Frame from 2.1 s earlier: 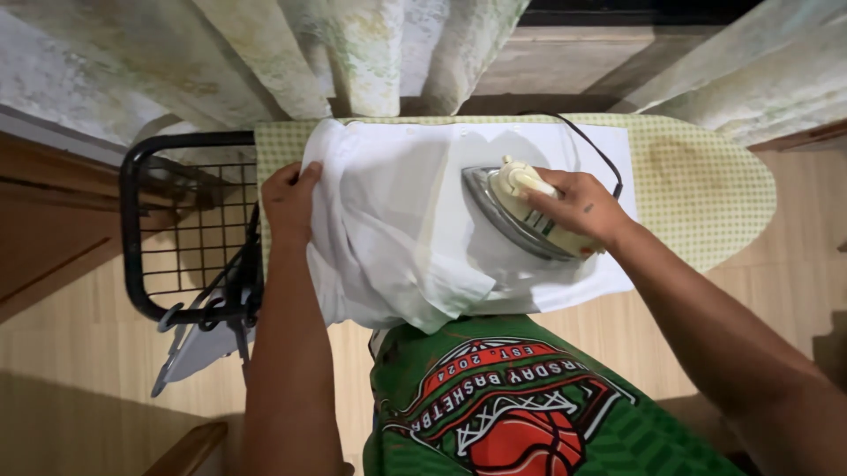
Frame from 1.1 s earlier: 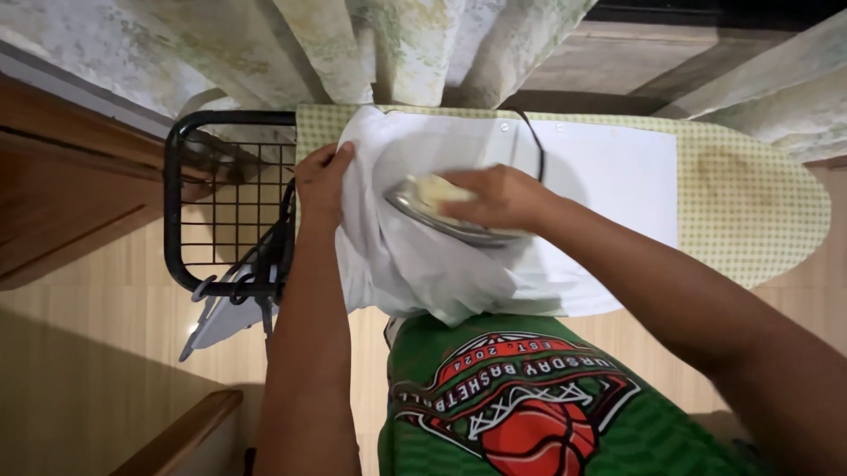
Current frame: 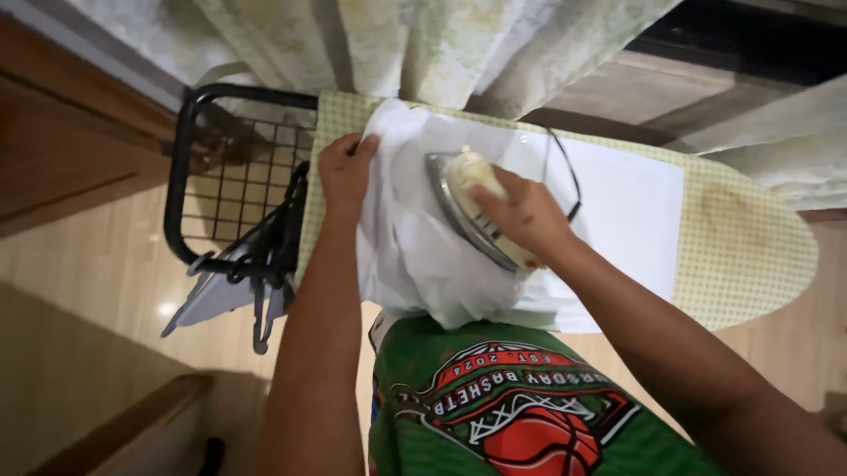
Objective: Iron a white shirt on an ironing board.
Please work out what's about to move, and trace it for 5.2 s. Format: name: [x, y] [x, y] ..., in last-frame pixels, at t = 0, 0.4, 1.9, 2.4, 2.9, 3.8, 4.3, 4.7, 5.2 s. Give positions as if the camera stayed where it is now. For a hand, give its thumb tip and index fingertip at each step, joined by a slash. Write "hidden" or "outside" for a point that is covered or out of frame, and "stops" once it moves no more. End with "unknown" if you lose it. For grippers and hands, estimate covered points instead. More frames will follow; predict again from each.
cream electric iron: [486, 209] [490, 186] [760, 259] [600, 215] [562, 200] [516, 194] [486, 186] [552, 196] [806, 246]
right hand: [465, 193]/[470, 169] [469, 166]/[482, 147] [680, 274]/[670, 246] [549, 209]/[547, 181] [520, 176]/[535, 159] [488, 169]/[503, 158] [463, 149]/[478, 152] [515, 178]/[523, 166] [730, 230]/[719, 242]

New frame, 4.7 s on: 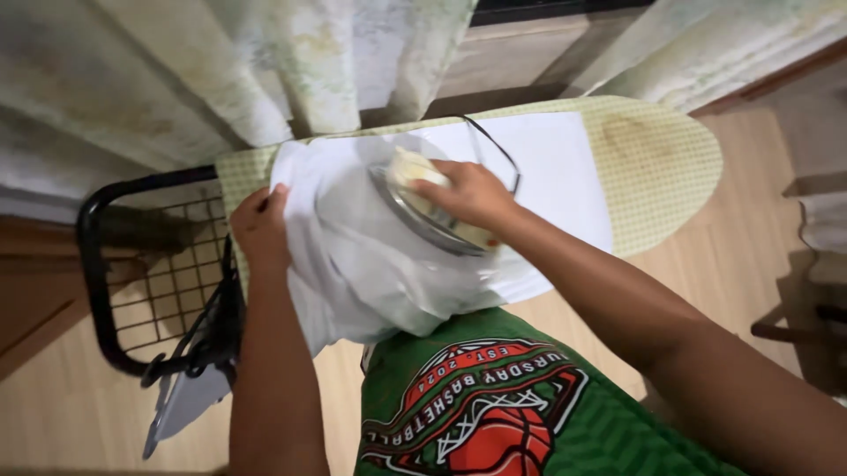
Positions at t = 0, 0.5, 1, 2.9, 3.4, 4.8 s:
cream electric iron: [431, 202] [666, 175] [761, 163] [821, 131] stops
white shirt: [434, 227] [433, 221] [437, 229] [508, 211] [452, 217] [444, 225]
left hand: [283, 189]/[281, 201] [286, 191]/[280, 190] [287, 194]/[276, 194] [642, 209]/[573, 172] [346, 225]/[274, 212] [344, 126]/[347, 127]
right hand: [415, 187]/[424, 170] [632, 165]/[630, 178] [704, 180]/[714, 175] unknown

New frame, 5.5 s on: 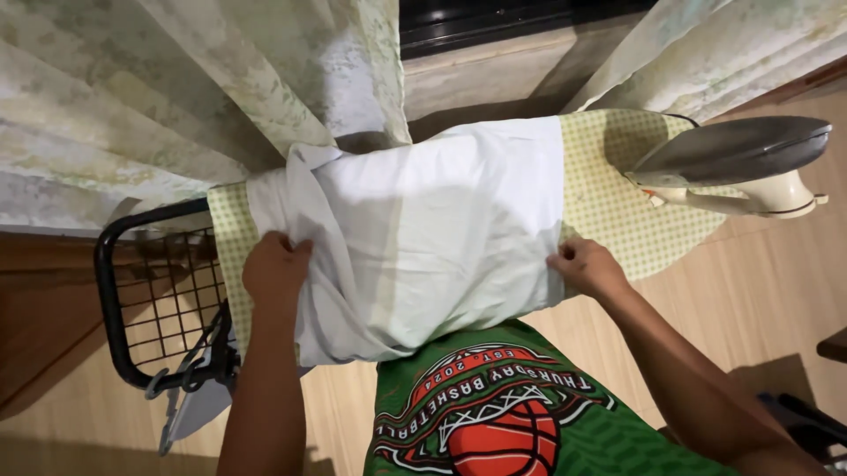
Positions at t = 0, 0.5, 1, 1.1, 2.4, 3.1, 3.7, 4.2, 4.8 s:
cream electric iron: [732, 165] [732, 165] [732, 165] [732, 165] [732, 165] [732, 165] [732, 165] [660, 157] [523, 208]
left hand: [313, 245]/[284, 247] [306, 314]/[272, 312] [269, 271]/[279, 267] [286, 271]/[283, 266] [306, 305]/[290, 279] [300, 309]/[288, 290] [270, 287]/[266, 270] [279, 269]/[279, 255] [280, 271]/[271, 266]
right hand: [550, 260]/[563, 259] [592, 260]/[597, 248] [590, 244]/[587, 249] [573, 243]/[579, 245] [571, 301]/[569, 295] [594, 300]/[592, 299] [719, 222]/[731, 196] [697, 148]/[700, 124] [529, 192]/[539, 170]

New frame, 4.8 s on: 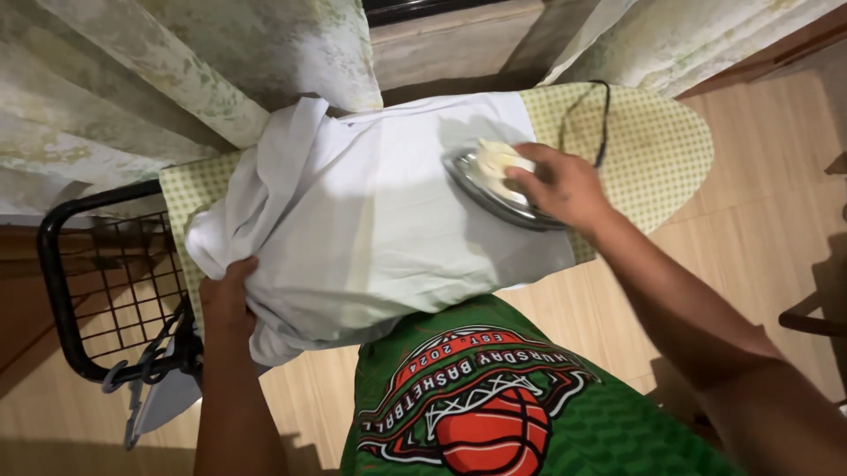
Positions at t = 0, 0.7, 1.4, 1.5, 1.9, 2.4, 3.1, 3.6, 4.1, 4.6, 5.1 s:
cream electric iron: [507, 185] [480, 191] [410, 180] [408, 179] [384, 181] [393, 166] [324, 195] [305, 204] [374, 195] [321, 224] [352, 231]
white shirt: [390, 221] [383, 220] [377, 229] [380, 228] [384, 223] [376, 227] [369, 235] [379, 235] [370, 236] [370, 242] [383, 238]
left hand: [253, 260]/[244, 255] [258, 258]/[250, 244] [197, 178]/[227, 185] [209, 171]/[234, 174] [256, 172]/[265, 153] [227, 169]/[235, 151] [207, 170]/[207, 160] [203, 210]/[194, 196] [182, 194]/[170, 180] [181, 195]/[166, 180] [205, 203]/[192, 189]
right hand: [511, 174]/[521, 152] [478, 181]/[483, 158] [404, 175]/[404, 146] [403, 174]/[403, 145] [376, 181]/[376, 150] [382, 159]/[386, 130] [309, 195]/[311, 164] [281, 203]/[281, 175] [360, 190]/[361, 162] [296, 221]/[296, 191] [340, 226]/[343, 194]

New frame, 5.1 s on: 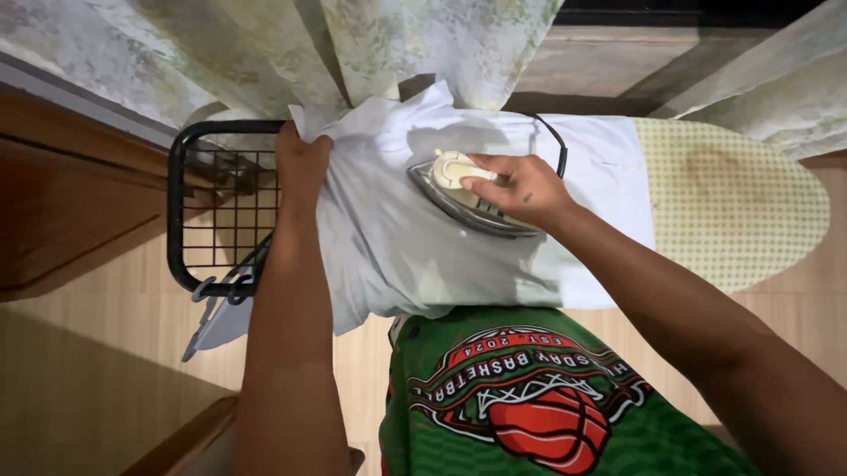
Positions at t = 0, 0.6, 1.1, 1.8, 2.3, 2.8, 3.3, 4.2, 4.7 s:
cream electric iron: [474, 193] [442, 179] [458, 179] [424, 196] [596, 201] [715, 235] [707, 145] [644, 108] [615, 106]
white shirt: [474, 214] [476, 210] [478, 209] [478, 201] [464, 204] [468, 201] [469, 197] [459, 195] [474, 191]
left hand: [325, 138]/[315, 123] [320, 144]/[305, 124] [338, 157]/[311, 135] [341, 210]/[325, 198] [339, 209]/[326, 195] [354, 230]/[340, 215] [366, 189]/[354, 192] [343, 199]/[334, 180] [394, 136]/[397, 117]
right hand: [467, 184]/[469, 157] [423, 163]/[437, 138] [446, 169]/[453, 142] [410, 195]/[414, 163] [597, 193]/[606, 171] [742, 220]/[744, 206] [727, 139]/[726, 119] [655, 116]/[647, 90] [628, 116]/[622, 88]

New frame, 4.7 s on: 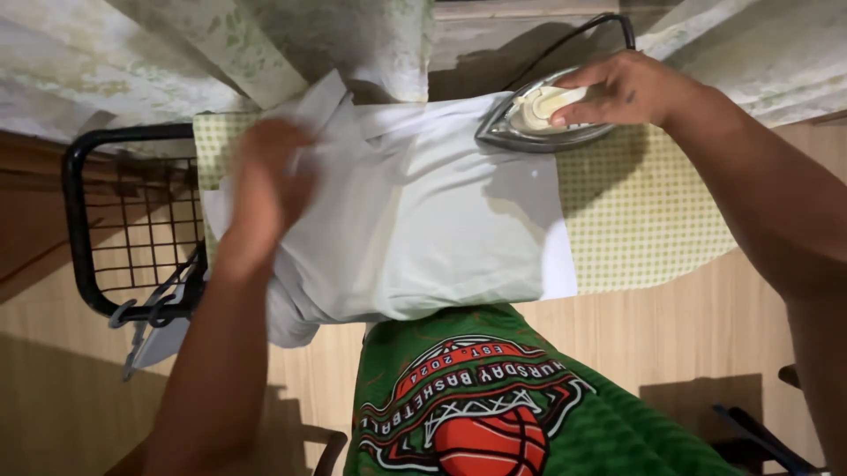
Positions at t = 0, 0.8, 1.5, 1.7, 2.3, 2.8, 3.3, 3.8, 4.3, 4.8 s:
cream electric iron: [549, 114] [529, 126] [433, 134] [406, 135] [427, 127] [575, 100] [526, 118] [597, 110] [534, 116] [421, 140]
left hand: [312, 162]/[309, 144] [355, 113]/[352, 108] [325, 123]/[324, 115] [322, 119]/[325, 112] [317, 109]/[321, 106] [352, 144]/[327, 118] [344, 116]/[337, 109] [341, 120]/[334, 116] [337, 120]/[332, 117] [333, 123]/[332, 117]
right hand: [561, 126]/[558, 92] [538, 139]/[538, 102] [421, 146]/[428, 112] [395, 144]/[405, 112] [417, 132]/[423, 99] [585, 107]/[588, 76] [535, 124]/[530, 95] [614, 115]/[612, 86] [545, 125]/[542, 93] [415, 145]/[420, 117]

